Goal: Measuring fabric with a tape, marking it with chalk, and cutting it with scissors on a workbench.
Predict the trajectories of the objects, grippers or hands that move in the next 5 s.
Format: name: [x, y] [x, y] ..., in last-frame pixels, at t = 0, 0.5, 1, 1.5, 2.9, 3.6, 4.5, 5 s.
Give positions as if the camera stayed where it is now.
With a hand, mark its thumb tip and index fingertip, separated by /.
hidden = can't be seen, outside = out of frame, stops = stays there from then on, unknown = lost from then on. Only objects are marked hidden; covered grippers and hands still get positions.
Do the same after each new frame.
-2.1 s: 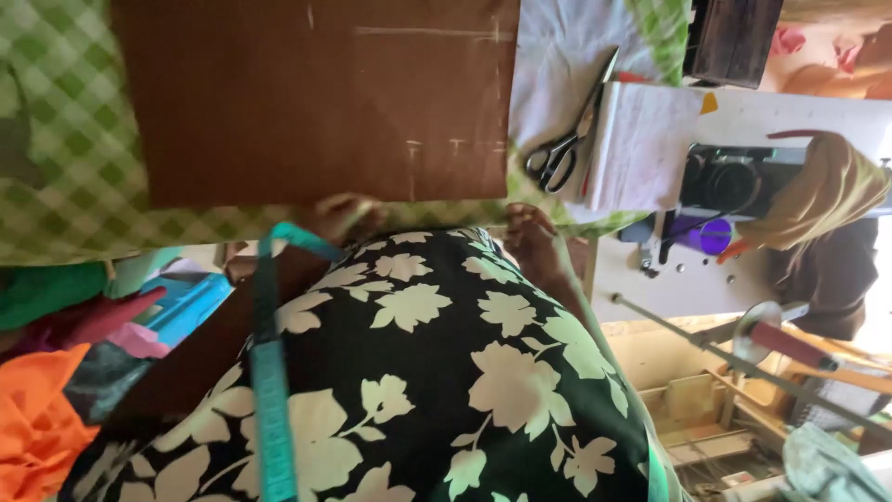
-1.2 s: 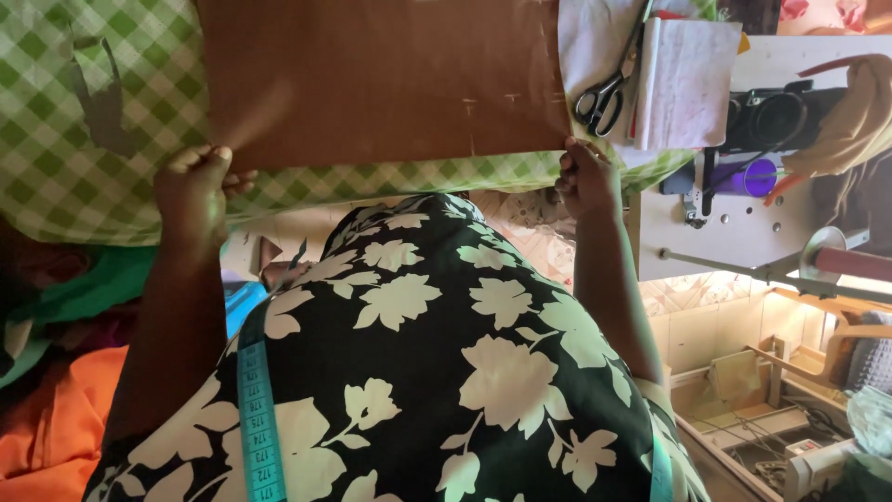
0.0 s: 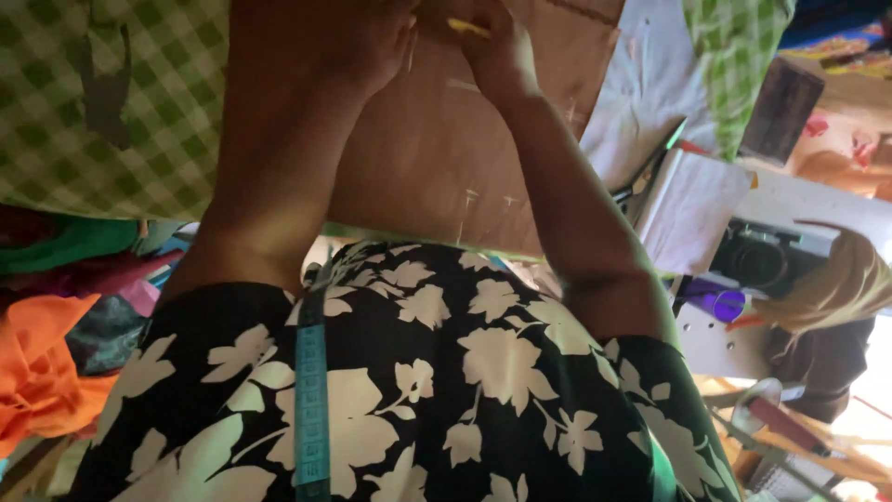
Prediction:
blue measuring tape: [311, 363] [311, 363] [311, 363] [311, 363] [311, 363] [311, 363] [434, 231] [260, 245]
yellow tailor's chalk: [467, 27] outside [457, 32] [485, 65] hidden hidden hidden [293, 226]
left hand: [412, 16]/[420, 18] [407, 19]/outside [413, 14]/outside [419, 13]/outside [394, 88]/[396, 40] [303, 253]/[313, 226] [214, 159]/[209, 139] [271, 216]/[285, 196]
right hand: [462, 35]/[468, 20] outside [449, 35]/[451, 39] [474, 72]/[479, 63] [588, 241]/[596, 233] [471, 273]/[470, 267] [647, 293]/[639, 283] [240, 220]/[264, 185]

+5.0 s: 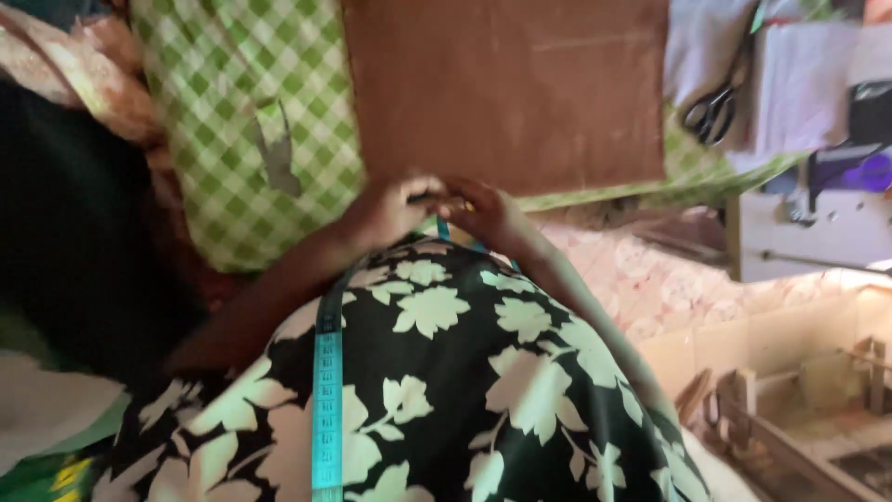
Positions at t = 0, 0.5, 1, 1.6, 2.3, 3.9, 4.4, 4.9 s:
blue measuring tape: [446, 230] [420, 172] [407, 140] [393, 148] [373, 132] [383, 160] [383, 173] [386, 180]
yellow tailor's chalk: [467, 206] [452, 197] [451, 175] [423, 167] [412, 199] hidden hidden hidden
left hand: [443, 206]/[448, 187] [365, 108]/[367, 104] [376, 131]/[387, 110] [381, 117]/[385, 123] [354, 33]/[352, 42] unknown
right hand: [428, 212]/[431, 182] [421, 191]/[418, 197] [421, 169]/[416, 167] [398, 165]/[389, 160] [389, 201]/[390, 211] [396, 248]/[400, 244] [390, 233]/[395, 243] [390, 238]/[394, 247]

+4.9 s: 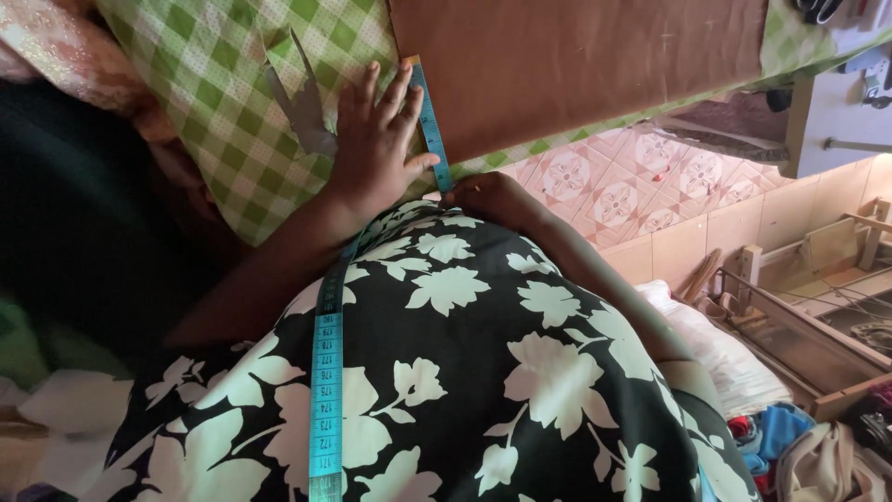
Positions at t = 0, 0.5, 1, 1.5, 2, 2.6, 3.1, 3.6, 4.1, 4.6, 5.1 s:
blue measuring tape: [432, 128] [431, 127] [432, 127] [431, 130] [430, 130] [432, 133] [538, 93] [548, 102] stops
yellow tailor's chalk: hidden hidden [459, 97] [435, 52] [482, 55] [470, 189] [565, 161] [578, 166] [603, 117] [558, 24] [632, 79]
left hand: [441, 161]/[421, 84] [439, 166]/[420, 84] [440, 162]/[415, 67] [436, 166]/[411, 66] [437, 165]/[410, 64] [424, 129]/[414, 68] [508, 138]/[493, 69] [548, 134]/[541, 50] [546, 137]/[534, 42] stops
right hand: [448, 197]/[451, 205] [445, 197]/[449, 202] [465, 115]/[457, 99] [429, 58]/[425, 50] [470, 65]/[464, 54] [458, 197]/[449, 202] [548, 160]/[539, 157] [561, 165]/[552, 166] [593, 114]/[589, 131] [557, 27]/[554, 20] [633, 70]/[627, 77]

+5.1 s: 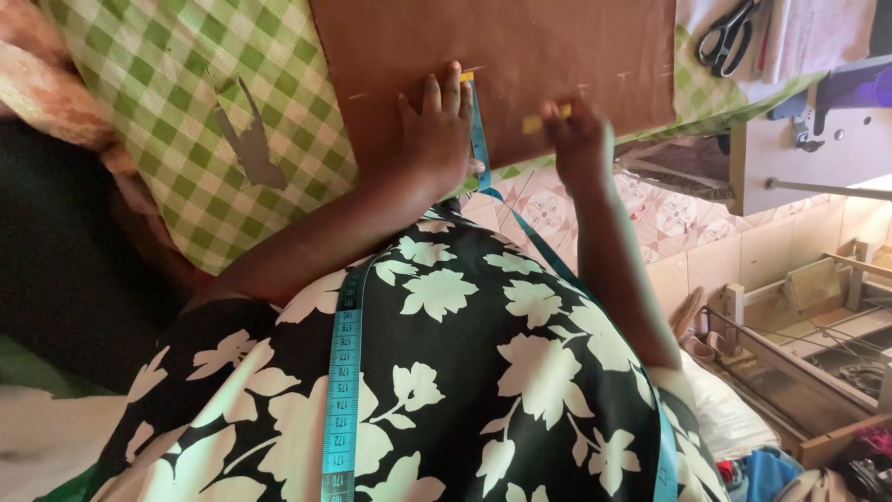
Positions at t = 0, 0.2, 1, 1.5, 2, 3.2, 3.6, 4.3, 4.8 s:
blue measuring tape: [478, 135] [480, 137] [561, 50] [525, 18] [519, 15] [495, 22] [491, 25] [510, 17] [519, 28]
yellow tailor's chalk: [548, 117] [523, 210] [663, 45] outside outside outside outside outside hidden
left hand: [483, 166]/[466, 82] [485, 169]/[467, 84] [538, 131]/[510, 63] [546, 85]/[502, 34] [549, 70]/[498, 24] [584, 109]/outside [583, 107]/outside [586, 105]/outside [540, 68]/outside
right hand: [547, 110]/[544, 116] [523, 179]/[512, 185] [638, 50]/[633, 54] outside/[609, 2] outside outside outside outside [648, 57]/[641, 51]

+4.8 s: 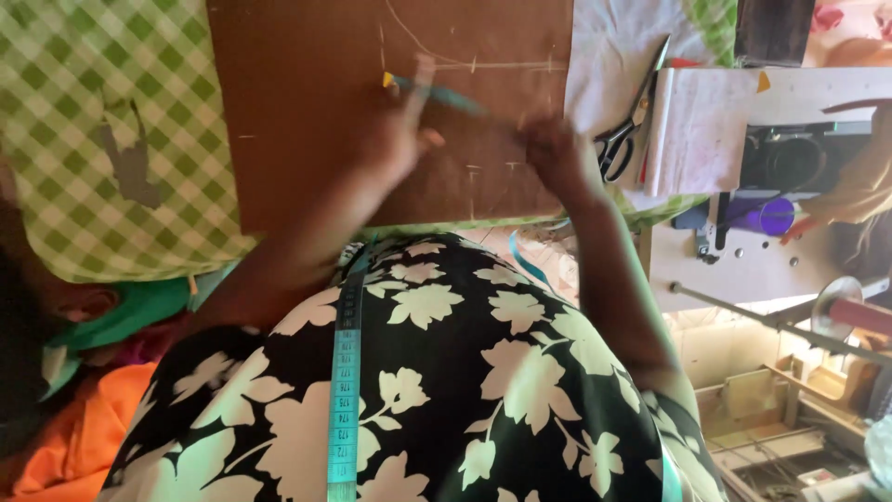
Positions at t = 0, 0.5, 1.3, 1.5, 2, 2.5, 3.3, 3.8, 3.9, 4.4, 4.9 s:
blue measuring tape: [449, 96] [289, 401] stops
yellow tailor's chalk: hidden hidden [259, 150] [252, 151] [256, 147] [296, 146] [359, 145] [391, 141] [397, 142] [423, 133] [446, 120]
left hand: [434, 133]/[419, 63] [222, 128]/[181, 84] [229, 156]/[239, 144] [227, 158]/[237, 147] [228, 150]/[235, 141] [225, 153]/[238, 147] [221, 151]/[236, 146] [220, 152]/[233, 151] [231, 153]/[220, 131] [244, 150]/[224, 112] [237, 148]/[202, 101]
right hand: [539, 143]/[532, 136] [486, 245]/[491, 238] [259, 156]/[266, 153] [252, 155]/[258, 153] [258, 151]/[261, 149] [299, 151]/[303, 151] [362, 150]/[365, 150] [393, 146]/[394, 146] [399, 146]/[401, 145] [425, 137]/[426, 136] [448, 124]/[450, 122]

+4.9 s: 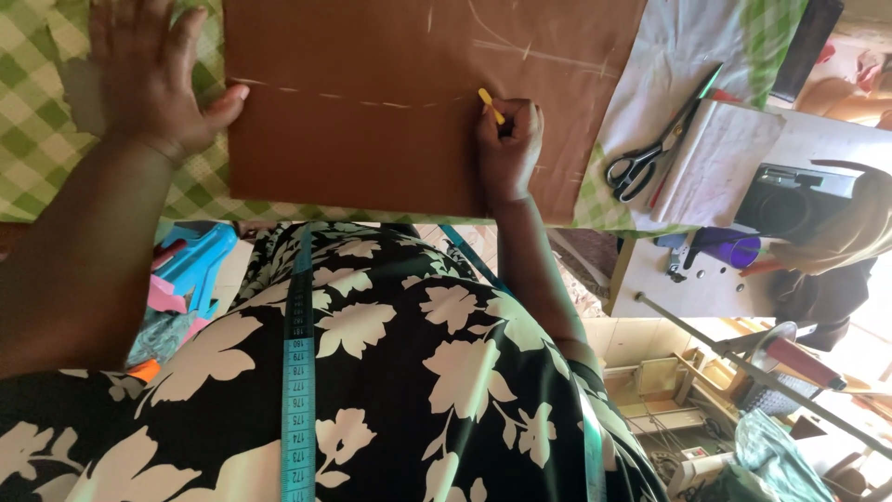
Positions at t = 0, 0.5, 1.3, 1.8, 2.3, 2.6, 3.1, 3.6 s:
yellow tailor's chalk: [491, 106] [527, 85] [594, 10] [660, 78] [588, 202] [599, 196] [597, 189] [601, 201]
left hand: [239, 85]/[202, 16] [238, 91]/[209, 8] [236, 91]/[197, 20] [240, 90]/[200, 11] [228, 69]/[179, 11] [186, 93]/[136, 35] [176, 129]/[94, 80] [159, 131]/[85, 94]
right hand: [492, 111]/[495, 109] [526, 91]/[531, 89] [599, 15]/[603, 15] [651, 92]/[652, 90] [585, 200]/[595, 182] [593, 197]/[607, 185] [581, 195]/[601, 177] [587, 211]/[597, 189]

